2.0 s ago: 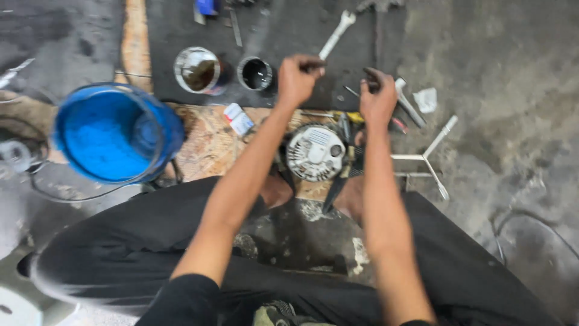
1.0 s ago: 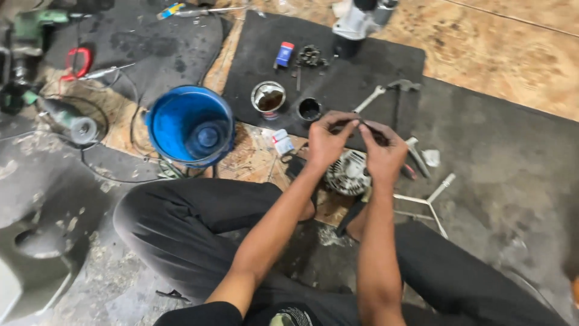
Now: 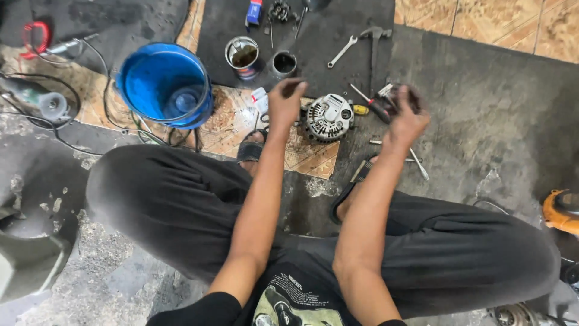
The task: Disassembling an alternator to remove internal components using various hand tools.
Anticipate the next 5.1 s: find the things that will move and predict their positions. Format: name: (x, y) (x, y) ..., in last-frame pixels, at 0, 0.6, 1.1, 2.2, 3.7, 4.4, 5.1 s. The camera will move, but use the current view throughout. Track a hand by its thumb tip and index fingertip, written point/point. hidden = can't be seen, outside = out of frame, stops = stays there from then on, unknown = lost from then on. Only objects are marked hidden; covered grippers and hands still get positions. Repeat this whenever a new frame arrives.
silver vented alternator end cover: (329, 117) (329, 117) (329, 117) (336, 106) (337, 105) (337, 40) (317, 75)
left hand: (303, 84)/(301, 81) (314, 103)/(316, 94) (348, 146)/(350, 87) (334, 134)/(350, 87) (334, 133)/(348, 87) (321, 84)/(361, 10) (297, 107)/(331, 48)
right hand: (403, 84)/(409, 87) (375, 67)/(379, 67) (373, 64)/(373, 63) (354, 117)/(357, 113) (375, 113)/(377, 112) (398, 104)/(400, 101) (375, 117)/(377, 116)

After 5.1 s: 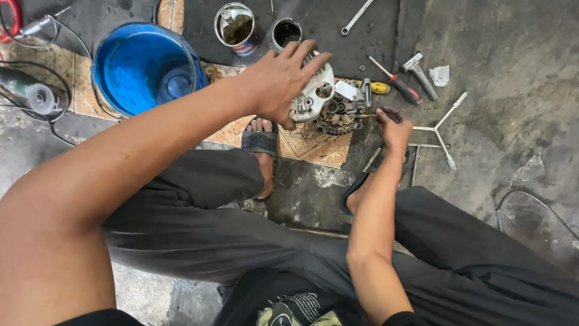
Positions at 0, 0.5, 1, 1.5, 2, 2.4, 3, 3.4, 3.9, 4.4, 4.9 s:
silver vented alternator end cover: (308, 87) (307, 85) (290, 74) (282, 79) (281, 86) (282, 88) (286, 88) (285, 91) (284, 92) (284, 93) (289, 91)
small round grey cap: hidden hidden hidden (328, 102) (328, 100) (328, 100) (328, 99) (330, 101) (330, 100) (350, 84) (355, 91)
left hand: (284, 127)/(325, 51) (292, 128)/(325, 49) (267, 111)/(305, 39) (262, 116)/(294, 45) (261, 119)/(294, 55) (260, 122)/(295, 57) (266, 121)/(299, 55) (266, 122)/(299, 58) (262, 125)/(299, 61) (263, 126)/(298, 62) (272, 122)/(300, 54)
right hand: (381, 111)/(383, 110) (374, 112)/(378, 111) (317, 113)/(326, 94) (338, 112)/(331, 96) (336, 103)/(337, 91) (336, 105)/(338, 94) (334, 100)/(336, 94) (334, 101)/(340, 96) (338, 101)/(339, 96) (350, 96)/(358, 80) (361, 99)/(362, 82)

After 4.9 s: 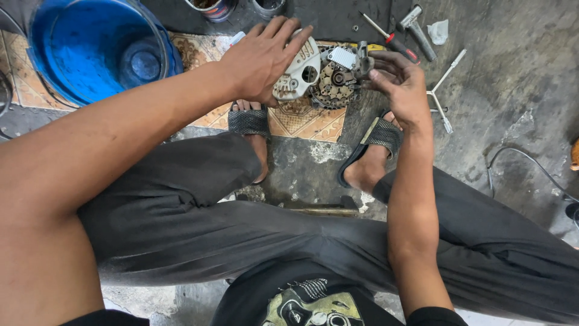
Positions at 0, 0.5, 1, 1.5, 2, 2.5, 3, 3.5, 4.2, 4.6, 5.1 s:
silver vented alternator end cover: (294, 68) (295, 67) (292, 69) (292, 71) (291, 71) (307, 65) (325, 61) (340, 77) (377, 63) (421, 66) (400, 80)
small round grey cap: (366, 65) (342, 79) (342, 79) (340, 79) (337, 78) hidden hidden hidden (340, 74) stops
left hand: (274, 104)/(308, 24) (270, 105)/(307, 24) (266, 105)/(304, 27) (267, 107)/(301, 28) (266, 104)/(303, 30) (289, 109)/(308, 16) (301, 102)/(323, 9) (310, 101)/(328, 39) (320, 73)/(332, 49) (325, 85)/(339, 54) (331, 80)/(337, 70)
right hand: (373, 74)/(374, 55) (357, 92)/(340, 83) (344, 88)/(349, 66) (341, 84)/(343, 73) (338, 85)/(340, 70) (347, 76)/(350, 66) (360, 71)/(359, 51) (374, 69)/(370, 57) (417, 52)/(412, 40) (454, 67)/(453, 62) (427, 86)/(425, 86)

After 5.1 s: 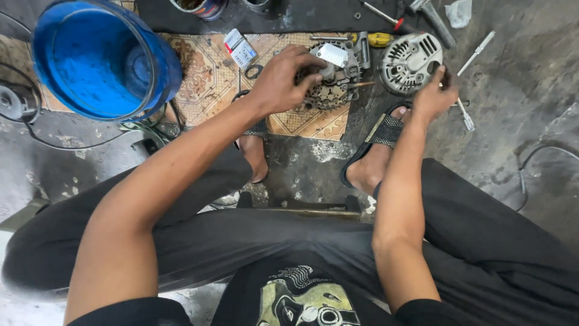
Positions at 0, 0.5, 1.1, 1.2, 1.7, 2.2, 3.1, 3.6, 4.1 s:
left hand: (315, 78)/(321, 67) (321, 64)/(321, 62) (326, 66)/(325, 63) (325, 67)/(324, 63) (324, 73)/(324, 65) (322, 78)/(330, 71) (331, 83)/(323, 69) (324, 81)/(315, 51) (320, 78)/(319, 49)
right hand: (442, 68)/(442, 68) (431, 72)/(437, 64) (346, 82)/(345, 60) (340, 79)/(342, 62) (346, 72)/(345, 62) (346, 84)/(342, 74) (341, 88)/(342, 71) (338, 86)/(341, 77) (334, 85)/(334, 70)

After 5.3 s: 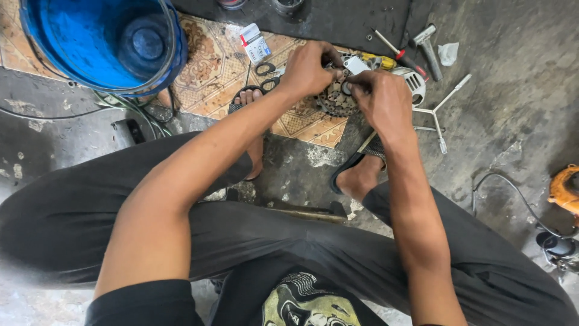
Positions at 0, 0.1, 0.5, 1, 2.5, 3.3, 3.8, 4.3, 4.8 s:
silver vented alternator end cover: (407, 88) (407, 88) (407, 88) (407, 88) (407, 88) (407, 88) (407, 88) (407, 88) (396, 92)
alternator body: (341, 88) (339, 86) (340, 88) (345, 90) (362, 86) (354, 87) stops
small round grey cap: (347, 88) (345, 85) (348, 87) (349, 87) (356, 84) (357, 84) (357, 85) (357, 84) (361, 74)
left hand: (336, 75)/(338, 68) (341, 85)/(337, 68) (341, 89)/(337, 73) (340, 93)/(343, 70) (349, 94)/(346, 72) (347, 74)/(335, 62) (344, 88)/(337, 58) (340, 86)/(355, 72) (347, 80)/(358, 61)
right hand: (356, 91)/(354, 80) (352, 89)/(355, 80) (356, 86)/(358, 79) (360, 94)/(363, 79) (388, 85)/(385, 76) (364, 90)/(374, 68) (361, 95)/(369, 78) (391, 81)/(393, 69) (368, 113)/(414, 75)

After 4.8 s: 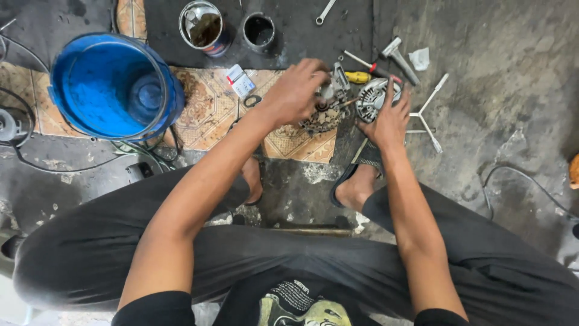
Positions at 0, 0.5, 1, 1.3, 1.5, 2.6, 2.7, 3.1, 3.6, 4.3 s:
silver vented alternator end cover: (377, 100) (405, 66) (455, 32) (466, 34) (455, 28) stops
alternator body: (321, 106) (321, 106) (321, 106) (317, 102) (320, 98) (310, 97) (310, 95) (306, 90) (306, 94) (306, 97)
small round grey cap: (326, 91) (319, 54) (301, 38) stops
red and black screwdriver: (375, 69) (375, 69) (375, 69) (375, 69) (375, 69) (370, 60) (369, 61) (373, 62) (303, 81) (288, 84)
left hand: (319, 97)/(324, 79) (310, 61)/(314, 47) (314, 72)/(311, 68) (314, 82)/(317, 76) (316, 77)/(314, 74) (297, 76)/(302, 77) (294, 74)/(298, 78) (331, 118)/(307, 62) (330, 133)/(315, 67) (331, 131)/(315, 72)
right hand: (356, 122)/(393, 80) (393, 91)/(430, 64) (429, 44)/(491, 38) (443, 45)/(498, 43) (444, 89)/(482, 87) (387, 86)/(401, 66) (384, 90)/(400, 71) (398, 75)/(388, 87) (368, 99)/(372, 86) (359, 97)/(362, 86)

